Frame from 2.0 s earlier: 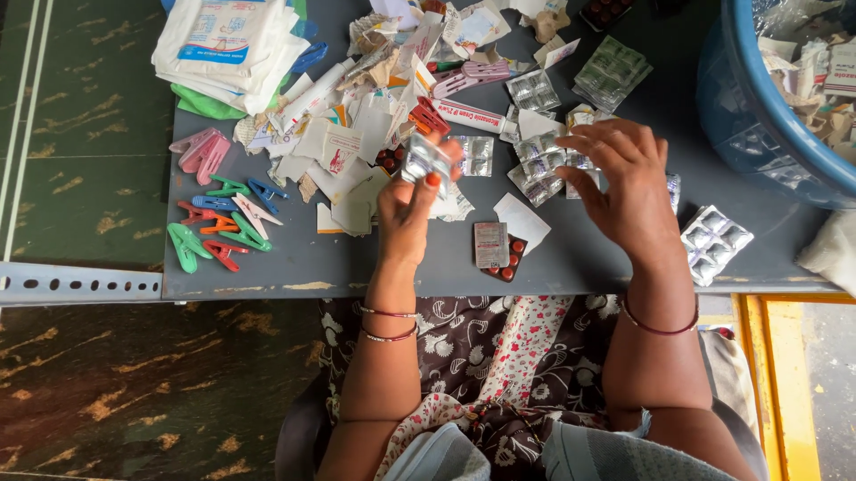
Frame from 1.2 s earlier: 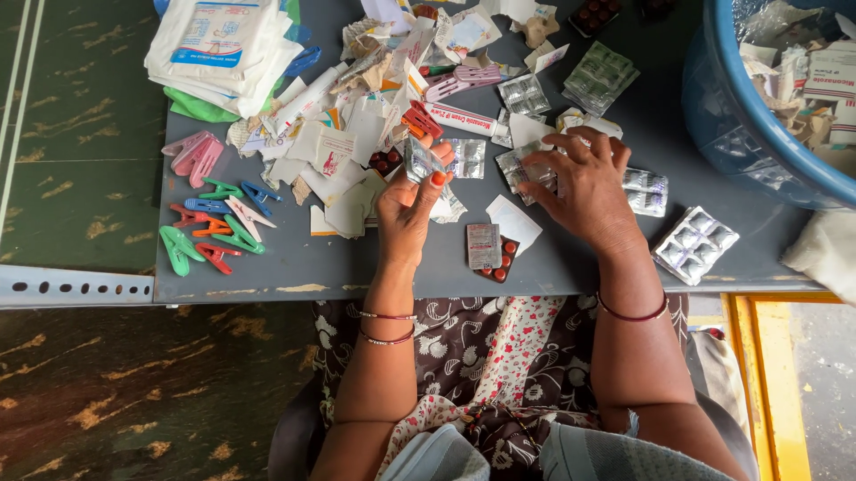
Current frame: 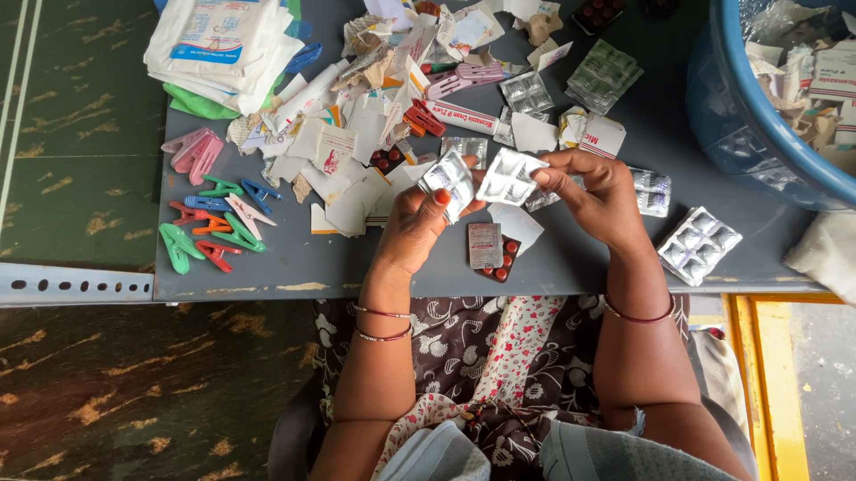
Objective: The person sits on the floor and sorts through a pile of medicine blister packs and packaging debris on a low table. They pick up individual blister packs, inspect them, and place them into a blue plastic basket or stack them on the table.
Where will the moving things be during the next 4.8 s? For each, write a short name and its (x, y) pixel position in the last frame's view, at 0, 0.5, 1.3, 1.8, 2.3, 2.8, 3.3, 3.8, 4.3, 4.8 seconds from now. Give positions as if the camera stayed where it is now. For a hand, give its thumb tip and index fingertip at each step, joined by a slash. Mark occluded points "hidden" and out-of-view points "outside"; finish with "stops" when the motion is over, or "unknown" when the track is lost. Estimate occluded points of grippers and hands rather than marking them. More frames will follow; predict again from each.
silver blister pack: (511, 178) (505, 197) (516, 172) (511, 157) (518, 143) (508, 143) (487, 151) (484, 157) (484, 156) (491, 156)
left hand: (443, 195)/(473, 167) (445, 208)/(461, 219) (451, 209)/(481, 187) (453, 204)/(482, 184) (448, 203)/(472, 169) (452, 200)/(470, 167) (448, 191)/(468, 177) (447, 189)/(468, 179) (447, 189)/(467, 180) (445, 185)/(467, 172)
right hand: (541, 176)/(537, 167) (535, 184)/(533, 178) (545, 168)/(546, 158) (547, 160)/(550, 150) (551, 155)/(556, 152) (540, 159)/(539, 158) (517, 168)/(516, 172) (514, 172)/(516, 176) (513, 173)/(515, 176) (526, 163)/(519, 167)

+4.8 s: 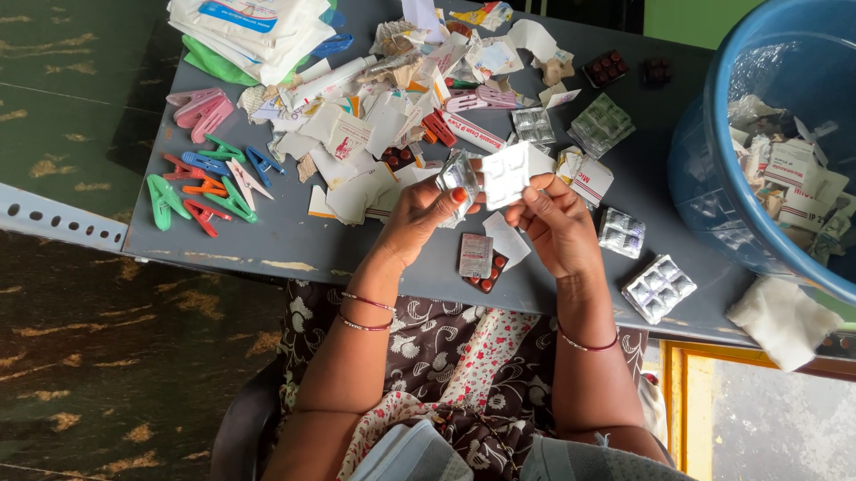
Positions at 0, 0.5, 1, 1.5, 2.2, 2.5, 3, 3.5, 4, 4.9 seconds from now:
stack of silver blister packs: (457, 180) (461, 180) (463, 179) (460, 172) (460, 177) (460, 176) (461, 177) (477, 194) (478, 201) (471, 208)
silver blister pack: (507, 175) (603, 177) (604, 178) (521, 166) (512, 160) (515, 160) (518, 160) (511, 172) (488, 198) hidden
left hand: (460, 192)/(477, 185) (461, 193)/(481, 168) (462, 194)/(481, 168) (475, 201)/(476, 157) (465, 196)/(477, 161) (464, 193)/(476, 159) (466, 199)/(476, 161) (498, 216)/(480, 159) (496, 223)/(479, 160) (454, 231)/(486, 189)
right hand: (535, 189)/(527, 191) (581, 179)/(562, 163) (579, 182)/(563, 161) (552, 175)/(553, 168) (545, 181)/(548, 167) (544, 180)/(550, 158) (546, 177)/(550, 158) (538, 185)/(528, 172) (507, 202)/(497, 197) (503, 235)/(498, 199)

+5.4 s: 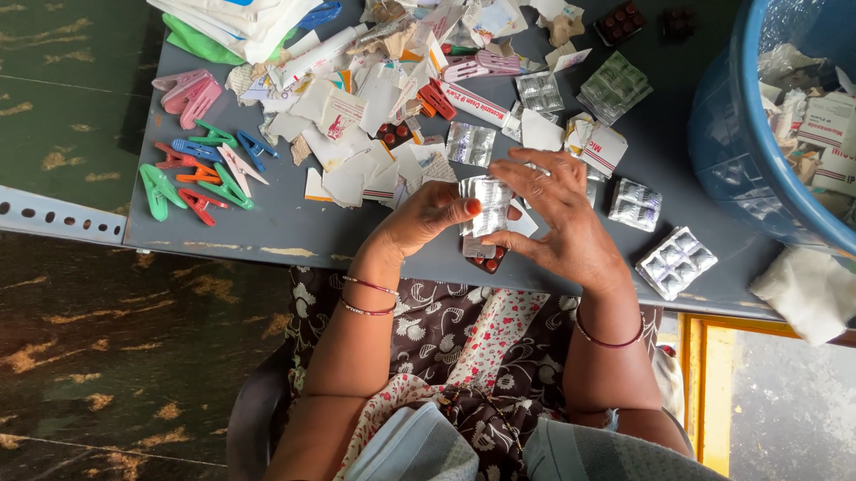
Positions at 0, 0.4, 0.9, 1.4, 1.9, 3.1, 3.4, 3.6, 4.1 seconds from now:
stack of silver blister packs: (486, 207) (485, 212) (487, 209) (481, 193) (468, 167) (459, 154) (453, 151) (450, 149) (442, 146)
left hand: (470, 209)/(475, 218) (473, 217)/(486, 215) (475, 216)/(486, 211) (469, 202)/(475, 205) (464, 183)/(477, 176) (485, 177)/(464, 132) (483, 173)/(460, 131) (478, 172)/(459, 133) (474, 170)/(453, 130)
right hand: (485, 251)/(491, 171) (488, 248)/(487, 181) (484, 248)/(484, 173) (474, 242)/(487, 171) (466, 218)/(479, 199) (482, 191)/(499, 198) (482, 190)/(499, 197) (481, 191)/(494, 192) (476, 196)/(484, 190)

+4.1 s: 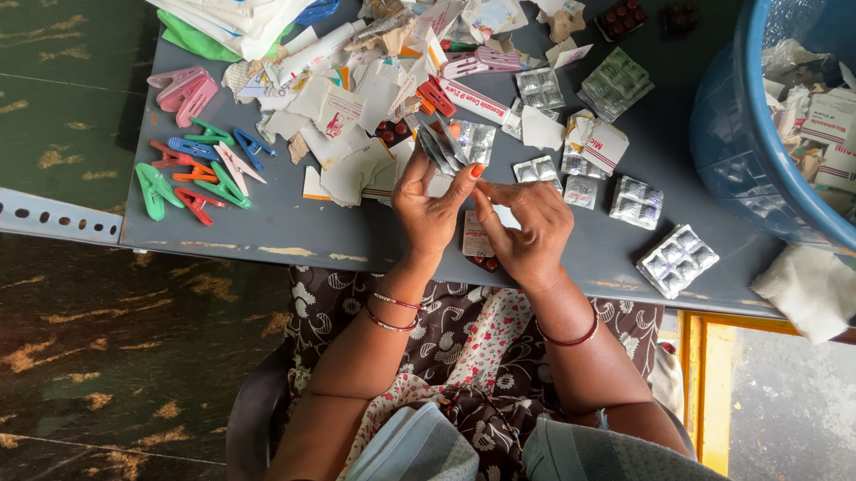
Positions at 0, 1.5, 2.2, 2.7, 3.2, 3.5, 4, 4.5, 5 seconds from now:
stack of silver blister packs: (441, 146) (571, 202) (544, 207) (545, 206) (548, 220) (550, 220) (569, 215) (577, 216) (533, 190)
left hand: (474, 169)/(452, 129) (479, 210)/(495, 207) (484, 218)/(493, 223) (484, 217)/(502, 218) (484, 231)/(506, 228) (483, 229)/(501, 233) (476, 220)/(527, 220) (508, 212)/(525, 209) (508, 191)/(497, 176)
right hand: (477, 195)/(485, 189) (508, 244)/(515, 167) (514, 245)/(510, 175) (506, 260)/(509, 171) (512, 263)/(511, 189) (512, 265)/(509, 187) (522, 253)/(522, 186) (517, 266)/(513, 183) (501, 233)/(514, 158)

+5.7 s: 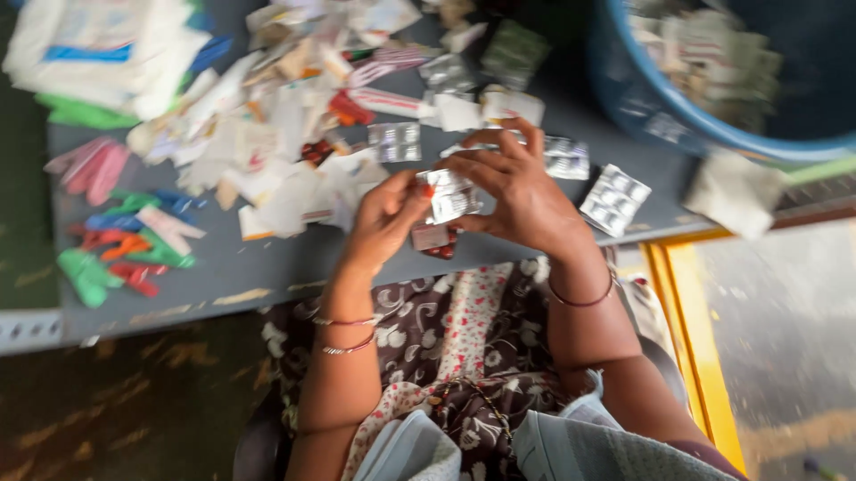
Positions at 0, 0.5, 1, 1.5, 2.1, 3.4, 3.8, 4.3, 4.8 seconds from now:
stack of silver blister packs: (448, 195) (534, 197) (532, 211) (554, 205) stops
foil-backed red pill blister pack: (429, 235) (429, 235) (429, 235) (429, 235) (429, 235) (289, 164) (249, 210) (291, 180) (388, 187)
red pill blister pack: (444, 247) (444, 247) (444, 247) (444, 247) (444, 247) (448, 233) (446, 237) (443, 236) (420, 225)
left hand: (427, 191)/(438, 182) (416, 189)/(425, 176) (413, 192)/(419, 180) (412, 189)/(418, 178) (334, 164)/(337, 156) (278, 181)/(288, 161) (218, 201)/(252, 166) (292, 174)/(313, 142) (407, 186)/(415, 180)
right hand: (458, 226)/(447, 163) (528, 227)/(535, 172) (527, 241)/(533, 189) (525, 248)/(530, 185) (439, 243)/(427, 186) (457, 249)/(446, 210) (456, 254)/(450, 226) (463, 248)/(453, 212) (449, 220)/(434, 207)

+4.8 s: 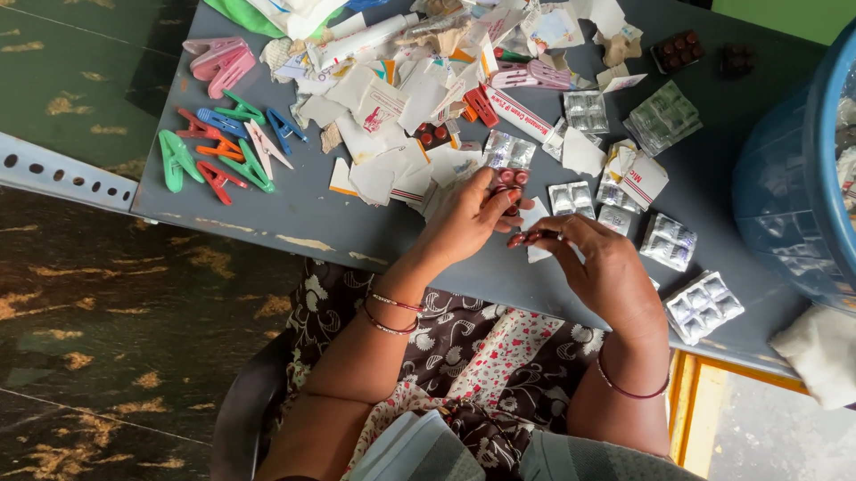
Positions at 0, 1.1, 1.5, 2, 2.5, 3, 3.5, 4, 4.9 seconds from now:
foil-backed red pill blister pack: (508, 187) (535, 204) (535, 204) (523, 220) (516, 227) (449, 168) (311, 105) stops
red pill blister pack: (527, 239) (540, 202) (542, 205) (535, 223) (522, 230) (450, 172) (315, 109) stops
left hand: (511, 193)/(519, 190) (528, 212)/(540, 192) (524, 204)/(538, 190) (508, 201)/(535, 219) (515, 217)/(537, 225) (446, 171)/(465, 144) (302, 104)/(319, 70) stops
right hand: (543, 245)/(537, 226) (522, 240)/(552, 177) (525, 239)/(546, 169) (514, 264)/(538, 187) (504, 269)/(523, 190) (488, 255)/(511, 185) (433, 168)/(439, 143) (408, 155)/(421, 125) (433, 214)/(431, 176)

